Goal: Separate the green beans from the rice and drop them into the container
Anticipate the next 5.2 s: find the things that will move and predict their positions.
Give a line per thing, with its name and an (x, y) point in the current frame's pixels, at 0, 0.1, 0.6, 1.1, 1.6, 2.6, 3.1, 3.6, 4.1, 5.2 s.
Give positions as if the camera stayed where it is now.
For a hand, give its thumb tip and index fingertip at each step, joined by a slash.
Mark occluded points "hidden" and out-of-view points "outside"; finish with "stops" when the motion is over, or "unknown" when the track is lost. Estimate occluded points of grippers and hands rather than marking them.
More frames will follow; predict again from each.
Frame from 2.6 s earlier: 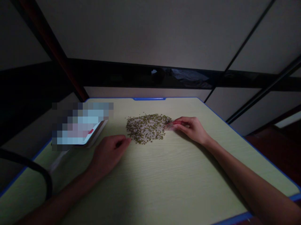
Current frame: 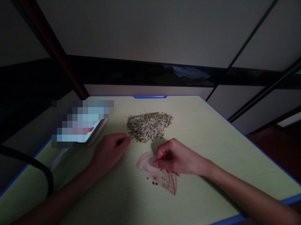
clear pink protractor: (159, 172) (158, 175) (160, 159) (179, 120) (173, 124) (173, 125) (172, 126) (172, 127) (171, 127) (179, 135)
small batch of green beans: (153, 182) (152, 186) (150, 190) stops
right hand: (153, 167)/(165, 168) (152, 169)/(163, 170) (158, 156)/(165, 160) (181, 116)/(180, 118) (178, 123)/(172, 122) (177, 124)/(171, 123) (176, 126)/(169, 124) (177, 126)/(170, 125) (176, 126)/(168, 125) (178, 133)/(180, 137)

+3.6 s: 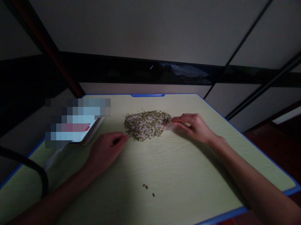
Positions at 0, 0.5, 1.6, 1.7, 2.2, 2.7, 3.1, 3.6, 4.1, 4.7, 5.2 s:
clear pink protractor: (169, 126) (168, 125) (177, 133) (178, 137) (171, 156) (159, 182) (165, 141) (165, 139) (126, 159) (121, 215) (152, 186)
small batch of green beans: (148, 189) (148, 189) (148, 189) (148, 189) (148, 189) (147, 190) (147, 191) (147, 191) (147, 191) (147, 215) (148, 219)
small batch of green beans: hidden hidden (165, 141) (165, 143) (158, 157) (142, 186) (138, 193) (138, 193) (138, 193) (140, 216) (142, 217)
right hand: (175, 124)/(168, 123) (173, 125)/(165, 124) (175, 131)/(177, 135) (175, 133)/(178, 137) (168, 150)/(175, 152) (154, 174)/(165, 176) (166, 130)/(172, 137) (164, 137)/(161, 134) (131, 156)/(119, 153) (129, 206)/(116, 196) (155, 185)/(150, 175)

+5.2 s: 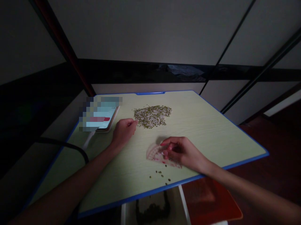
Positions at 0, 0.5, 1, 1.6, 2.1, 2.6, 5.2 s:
clear pink protractor: (161, 156) (153, 172) (152, 179) (171, 120) (176, 108) (179, 105) (180, 109)
small batch of green beans: (161, 174) (161, 181) (160, 191) hidden hidden hidden hidden
small batch of green beans: (156, 174) (155, 183) hidden hidden hidden hidden hidden
right hand: (164, 154)/(159, 149) (157, 168)/(150, 164) (156, 176)/(149, 172) (176, 118)/(172, 113) (179, 106)/(179, 106) (183, 104)/(183, 104) (183, 108)/(182, 107)

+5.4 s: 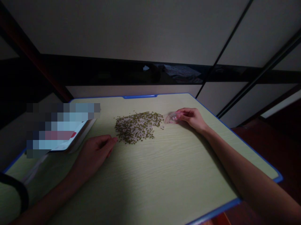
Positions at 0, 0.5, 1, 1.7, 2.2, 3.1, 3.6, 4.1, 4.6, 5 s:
clear pink protractor: (173, 117) (174, 116) (173, 116) (172, 126) (174, 130) (173, 131) (169, 122) (168, 122) (168, 123) (167, 124)
right hand: (176, 117)/(175, 114) (178, 115)/(176, 113) (175, 115)/(174, 114) (174, 122)/(172, 120) (176, 126)/(173, 124) (174, 128)/(171, 126) (173, 121)/(172, 119) (172, 121)/(171, 118) (172, 121)/(170, 119) (171, 122)/(169, 121)

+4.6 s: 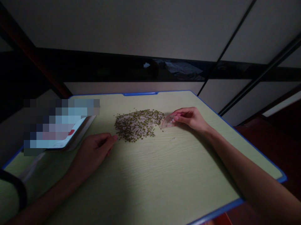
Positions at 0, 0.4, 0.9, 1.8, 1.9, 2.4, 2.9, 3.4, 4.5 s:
clear pink protractor: (169, 121) (168, 122) (167, 122) (168, 117) (168, 117) (168, 119) (166, 121) (166, 123) (177, 136)
right hand: (173, 119)/(171, 117) (172, 120)/(170, 119) (171, 119)/(170, 118) (173, 117)/(171, 115) (173, 117)/(171, 114) (172, 118)/(170, 115) (172, 120)/(170, 120) (173, 122)/(171, 124) (183, 133)/(181, 135)

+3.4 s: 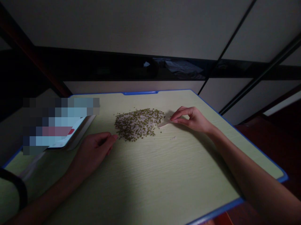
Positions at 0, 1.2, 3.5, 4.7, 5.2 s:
clear pink protractor: (166, 122) (177, 135) (174, 135) (209, 189) (216, 196)
small batch of white rice grains: (173, 137) (174, 142) (179, 147) (209, 199) (213, 210)
right hand: (173, 121)/(171, 123) (184, 132)/(181, 134) (174, 133)/(169, 130) (207, 185)/(196, 172) (214, 191)/(202, 178)

